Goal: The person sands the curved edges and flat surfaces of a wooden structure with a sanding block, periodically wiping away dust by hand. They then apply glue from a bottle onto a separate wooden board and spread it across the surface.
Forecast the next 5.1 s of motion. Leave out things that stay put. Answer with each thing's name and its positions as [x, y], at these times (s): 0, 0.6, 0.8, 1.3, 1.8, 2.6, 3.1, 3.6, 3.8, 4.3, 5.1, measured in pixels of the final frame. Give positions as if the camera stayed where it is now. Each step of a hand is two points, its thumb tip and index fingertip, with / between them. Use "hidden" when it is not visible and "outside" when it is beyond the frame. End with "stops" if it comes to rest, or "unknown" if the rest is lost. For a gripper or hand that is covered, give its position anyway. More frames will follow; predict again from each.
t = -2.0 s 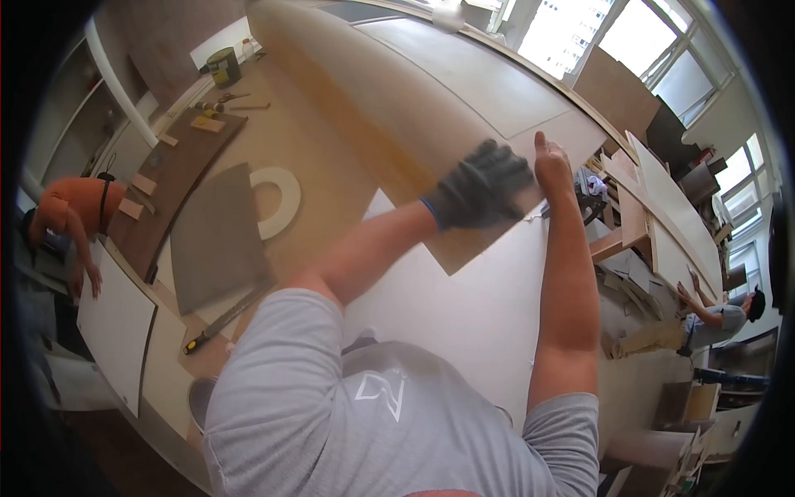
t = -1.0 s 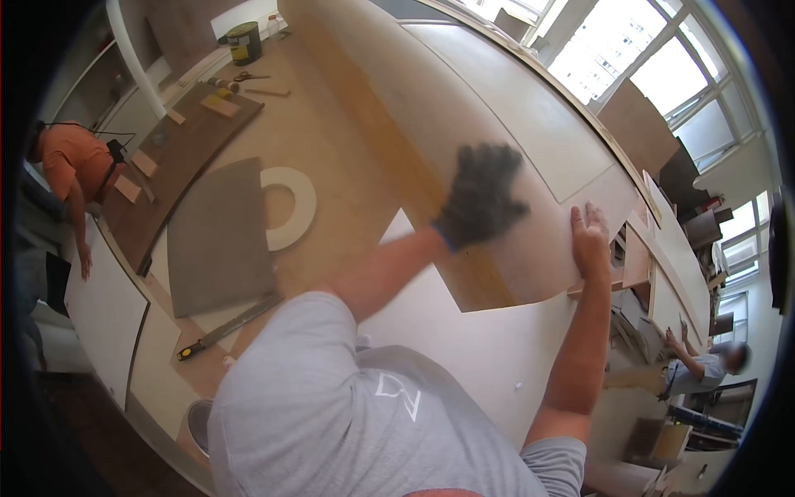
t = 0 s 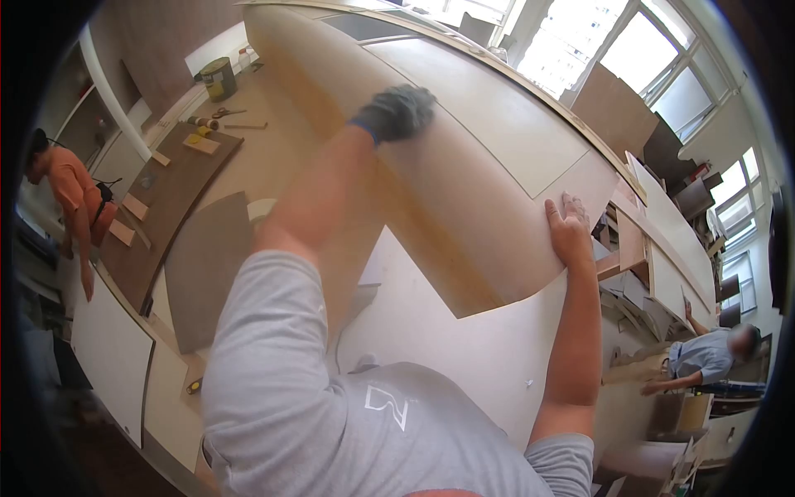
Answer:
small dark sandpaper piece: hidden hidden [417, 92] hidden hidden hidden hidden [349, 43] hidden hidden hidden
left hand: [427, 113]/[424, 108] [409, 110]/[420, 103] [403, 100]/[416, 97] [404, 109]/[422, 102] [444, 144]/[464, 129] [524, 261]/[506, 235] [461, 144]/[421, 127] [355, 48]/[346, 45] [355, 59]/[352, 51] [350, 52]/[348, 46] [357, 43]/[352, 43]
right hand: [548, 203]/[566, 193] [549, 202]/[567, 194] [547, 202]/[567, 194] [547, 203]/[566, 193] [545, 205]/[565, 193] [534, 217]/[532, 192] [529, 233]/[539, 199] [530, 231]/[543, 201] [527, 223]/[545, 199] [528, 220]/[548, 204] [532, 219]/[549, 204]

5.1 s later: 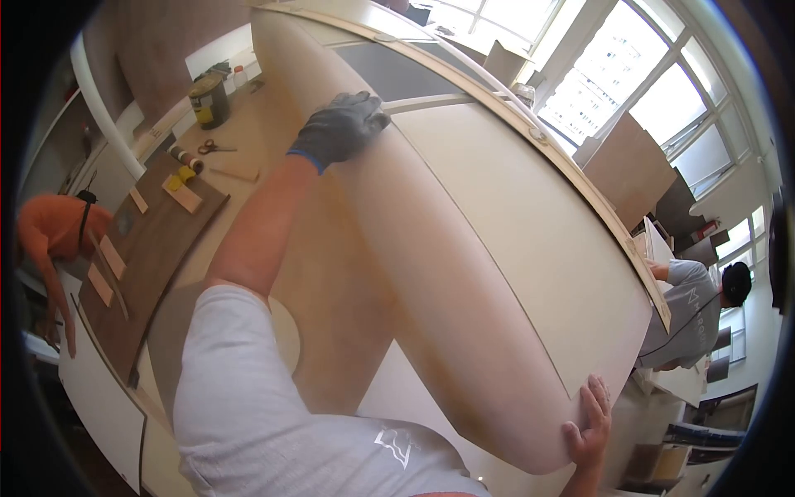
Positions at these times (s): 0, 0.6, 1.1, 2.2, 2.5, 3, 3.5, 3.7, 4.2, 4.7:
small dark sandpaper piece: hidden hidden hidden hidden hidden hidden [379, 118] [398, 137] hidden hidden
left hand: [384, 112]/[376, 104] [381, 116]/[371, 110] [375, 121]/[368, 105] [371, 105]/[358, 93] [363, 102]/[354, 89] [367, 113]/[367, 108] [363, 133]/[383, 118] [368, 148]/[398, 130] [386, 183]/[411, 155] [375, 175]/[398, 147]

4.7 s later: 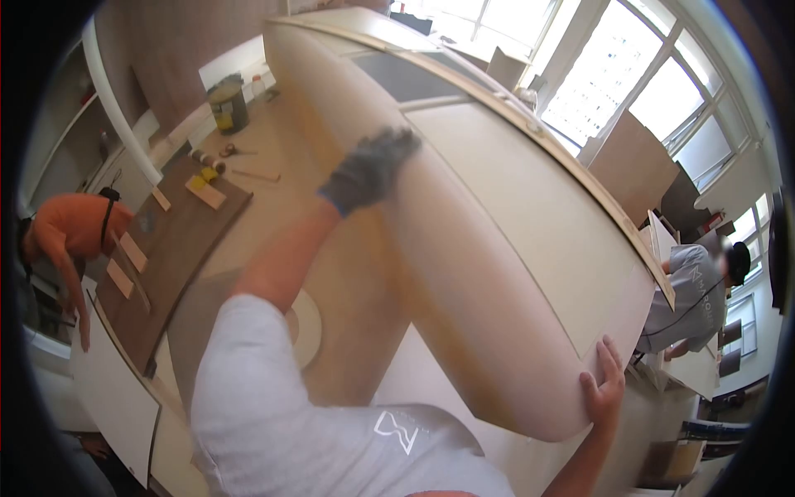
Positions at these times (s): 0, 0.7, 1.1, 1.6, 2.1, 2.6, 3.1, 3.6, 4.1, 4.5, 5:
small dark sandpaper piece: hidden [369, 114] [361, 106] [405, 136] [437, 174] [474, 223] [533, 307] [577, 382] [569, 363] [612, 379] hidden
left hand: [394, 164]/[412, 139] [365, 145]/[380, 116] [360, 126]/[374, 101] [399, 157]/[406, 133] [421, 174]/[420, 146] [482, 267]/[487, 231] [554, 385]/[565, 359] [567, 406]/[578, 382] [560, 382]/[570, 357] [608, 391]/[611, 380] [599, 339]/[596, 316]
right hand: [582, 376]/[601, 347] [586, 375]/[605, 348] [585, 374]/[605, 348] [583, 370]/[605, 344] [583, 370]/[604, 342] [582, 369]/[602, 340] [569, 397]/[596, 361] [611, 360]/[619, 332] [605, 357]/[614, 329] [594, 395]/[612, 371] [593, 394]/[592, 382]

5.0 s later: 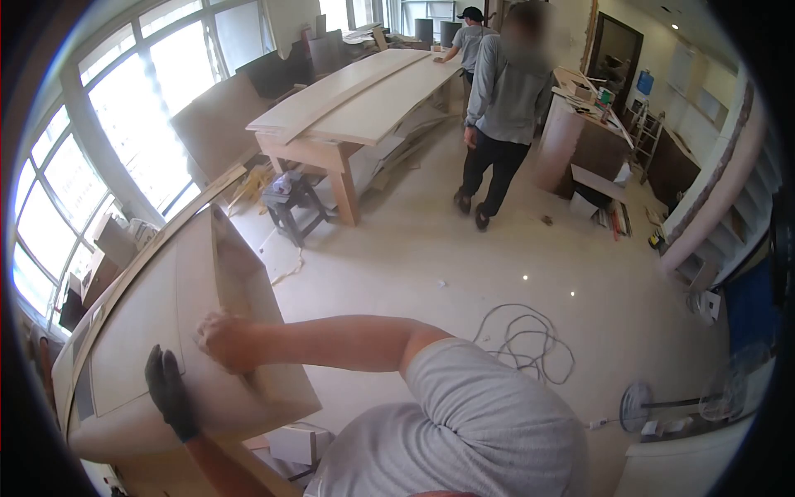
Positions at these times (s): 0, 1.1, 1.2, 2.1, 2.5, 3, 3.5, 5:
small dark sandpaper piece: hidden hidden [205, 290] [207, 253] [203, 237] [200, 220] [191, 260] hidden
left hand: [166, 356]/[157, 350] [180, 359]/[170, 353] [183, 358]/[172, 352] [190, 363]/[177, 355] [183, 359]/[170, 349] [180, 356]/[168, 352] [177, 354]/[165, 353] [172, 368]/[171, 376]
right hand: [217, 356]/[213, 351] [192, 320]/[194, 287] [193, 323]/[194, 290] [187, 282]/[197, 252] [189, 283]/[198, 264] [183, 250]/[194, 224] [185, 293]/[182, 266] [197, 331]/[197, 302]

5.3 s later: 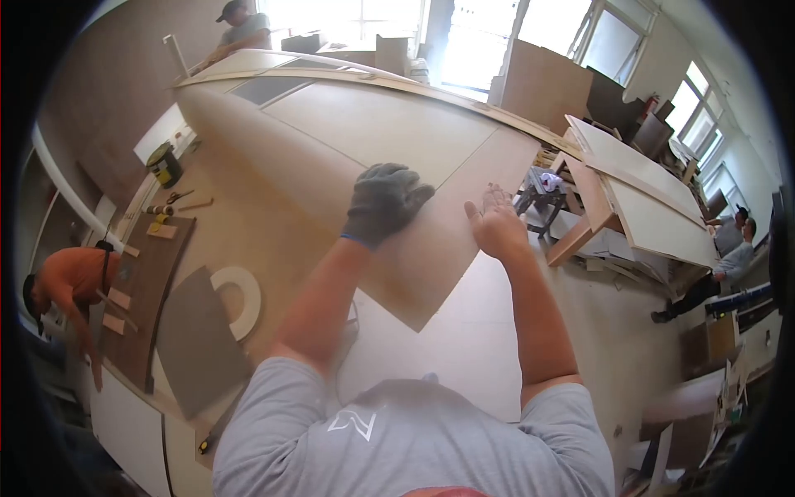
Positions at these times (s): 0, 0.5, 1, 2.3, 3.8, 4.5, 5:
small dark sandpaper piece: [496, 194] hidden hidden [511, 182] [503, 168] [508, 163] [511, 151]
right hand: [469, 203]/[491, 187] [479, 178]/[503, 169] [495, 170]/[508, 163] [489, 195]/[498, 175] [486, 185]/[497, 166] [478, 170]/[503, 154] [480, 156]/[507, 142]

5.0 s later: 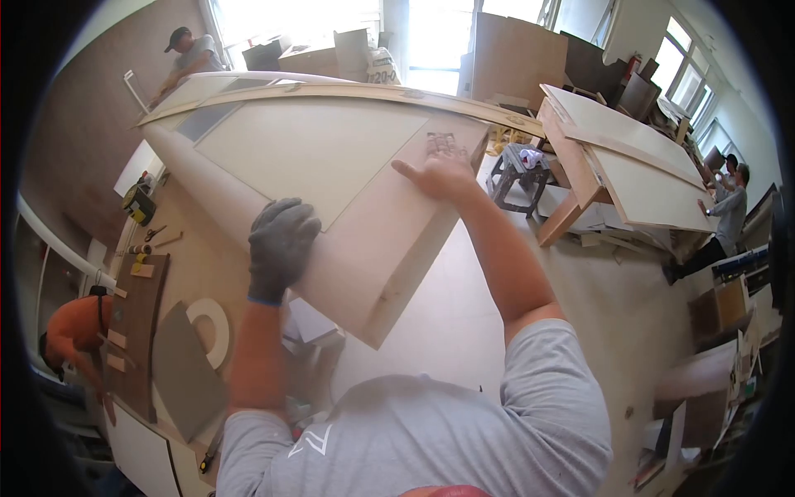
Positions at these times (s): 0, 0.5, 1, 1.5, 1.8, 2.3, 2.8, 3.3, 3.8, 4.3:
small dark sandpaper piece: [441, 143] [416, 157] [353, 228] [333, 270] [331, 280] [298, 279] [291, 275] [263, 278] [245, 267] [242, 287]
left hand: [311, 222]/[307, 211] [305, 220]/[305, 214] [287, 331]/[297, 322] [303, 368]/[312, 365] [297, 370]/[305, 365] [286, 378]/[293, 374] [279, 359]/[283, 345] [293, 307]/[263, 280] [278, 273]/[251, 258] [280, 286]/[245, 275]
right hand: [399, 158]/[438, 132] [379, 182]/[416, 148] [325, 290]/[356, 218] [323, 317]/[319, 273] [335, 324]/[323, 285] [319, 308]/[295, 279] [316, 304]/[293, 276] [301, 317]/[291, 275] [317, 286]/[329, 230] [319, 288]/[324, 231]

